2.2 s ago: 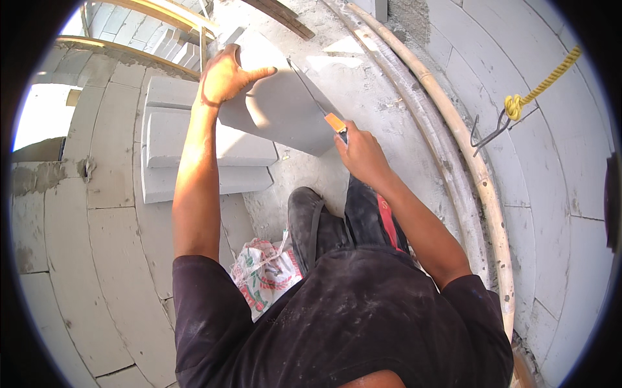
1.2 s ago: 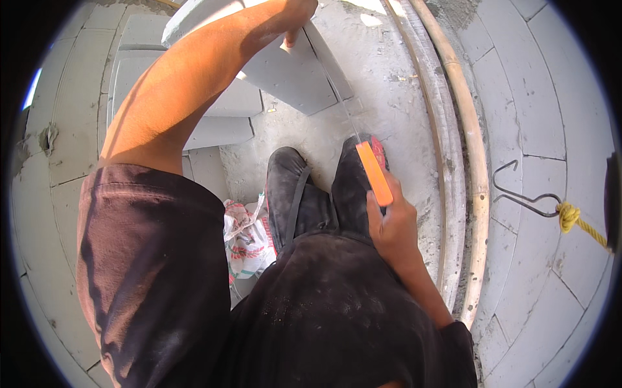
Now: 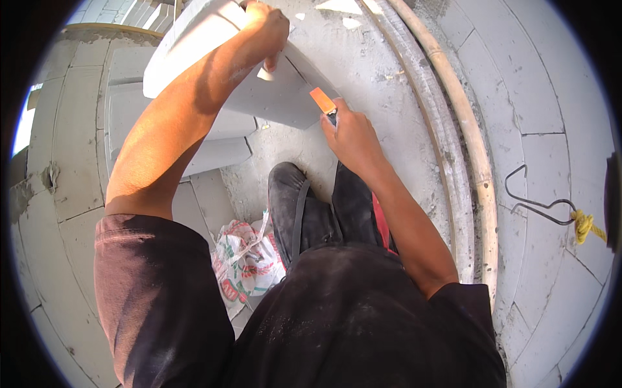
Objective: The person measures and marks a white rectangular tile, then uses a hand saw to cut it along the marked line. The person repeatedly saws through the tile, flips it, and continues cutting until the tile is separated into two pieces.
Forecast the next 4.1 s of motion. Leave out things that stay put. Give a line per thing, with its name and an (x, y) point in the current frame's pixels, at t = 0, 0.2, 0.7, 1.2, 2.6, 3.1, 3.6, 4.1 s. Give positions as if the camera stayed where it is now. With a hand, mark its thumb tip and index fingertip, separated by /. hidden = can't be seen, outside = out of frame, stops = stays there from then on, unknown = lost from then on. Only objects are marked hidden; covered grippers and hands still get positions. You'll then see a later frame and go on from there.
hand saw with orange handle: (315, 92) (346, 146) (340, 148) (339, 133) (357, 126) (367, 143) (352, 132) (342, 114)
white rectangular block: (262, 82) (260, 85) (251, 90) (253, 91) (244, 79) (242, 81) (232, 90) (238, 97)
left hand: (267, 65)/(264, 34) (269, 68)/(265, 34) (242, 62)/(238, 38) (250, 62)/(243, 38) (226, 47)/(243, 22) (234, 42)/(219, 31) (250, 30)/(230, 29) (250, 28)/(239, 24)
right hand: (327, 118)/(336, 108) (360, 182)/(367, 161) (353, 186)/(365, 176) (348, 178)/(359, 159) (379, 169)/(389, 158) (394, 195)/(402, 185) (377, 174)/(382, 166) (359, 148)/(368, 141)

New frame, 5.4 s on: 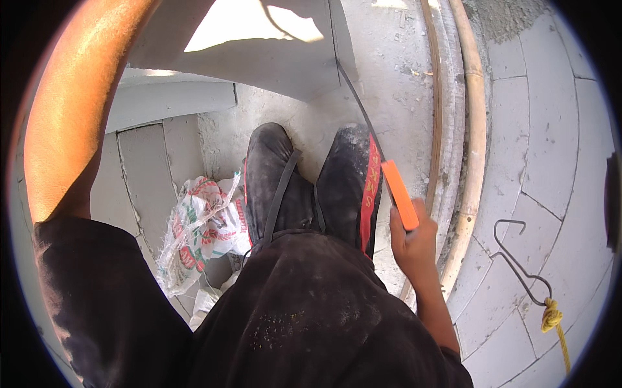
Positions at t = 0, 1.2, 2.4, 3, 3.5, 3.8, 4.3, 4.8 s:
hand saw with orange handle: (379, 150) (359, 113) (349, 82) (352, 97) (354, 103) (351, 96) (351, 101) (350, 96)
white rectangular block: (248, 47) (242, 42) (263, 31) (255, 35) (264, 25) (279, 16) (285, 12) (278, 22)
right hand: (390, 206)/(397, 197) (372, 147)/(381, 143) (356, 108)/(365, 108) (361, 126)/(369, 123) (363, 138)/(371, 135) (360, 124)/(365, 121) (365, 133)/(368, 127) (362, 123)/(364, 119)

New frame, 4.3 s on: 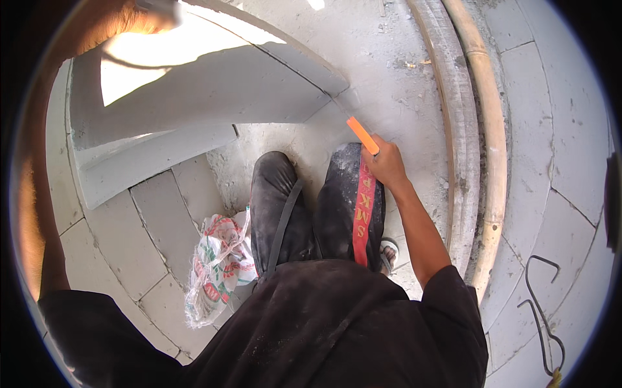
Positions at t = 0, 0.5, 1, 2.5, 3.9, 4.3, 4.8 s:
hand saw with orange handle: (348, 116) (346, 111) (381, 160) (350, 117) stops
white rectangular block: (204, 78) (197, 101) (166, 121) (124, 65) (243, 218) (265, 242) (257, 226)
thin white block strip: hidden hidden (270, 78) outside (349, 40) stops
left hand: (174, 19)/(164, 17) (183, 20)/(171, 19) (177, 23)/(162, 22) (116, 138)/(92, 75) (209, 296)/(155, 264) (278, 325)/(250, 312) (282, 299)/(248, 285)
right hand: (365, 152)/(368, 144) (360, 140)/(363, 135) (417, 222)/(420, 192) outside (331, 144)/(333, 140) (308, 183)/(300, 186) (268, 185)/(292, 165)

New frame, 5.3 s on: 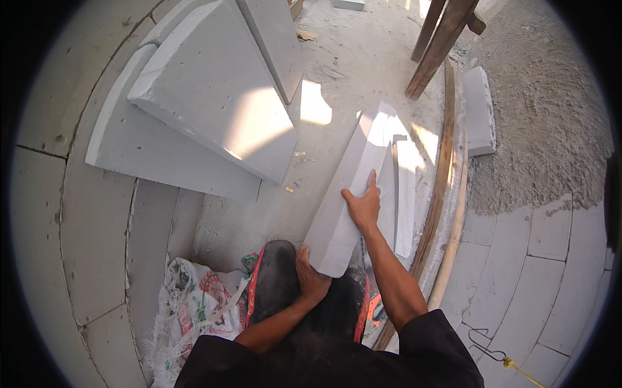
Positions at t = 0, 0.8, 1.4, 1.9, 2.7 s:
white rectangular block: (350, 189) (369, 100) (376, 99) stops
wide white rectangular block: (219, 97) (219, 97) (227, 109) (347, 223) (362, 233)
left hand: (334, 267)/(309, 248) (341, 181)/(326, 162) (203, 147)/(126, 141) (352, 302)/(348, 284) (334, 236)/(333, 233)
right hand: (345, 193)/(377, 171) (354, 96)/(375, 77) (200, 42)/(233, 14) (384, 272)/(421, 250) (430, 278)/(441, 261)

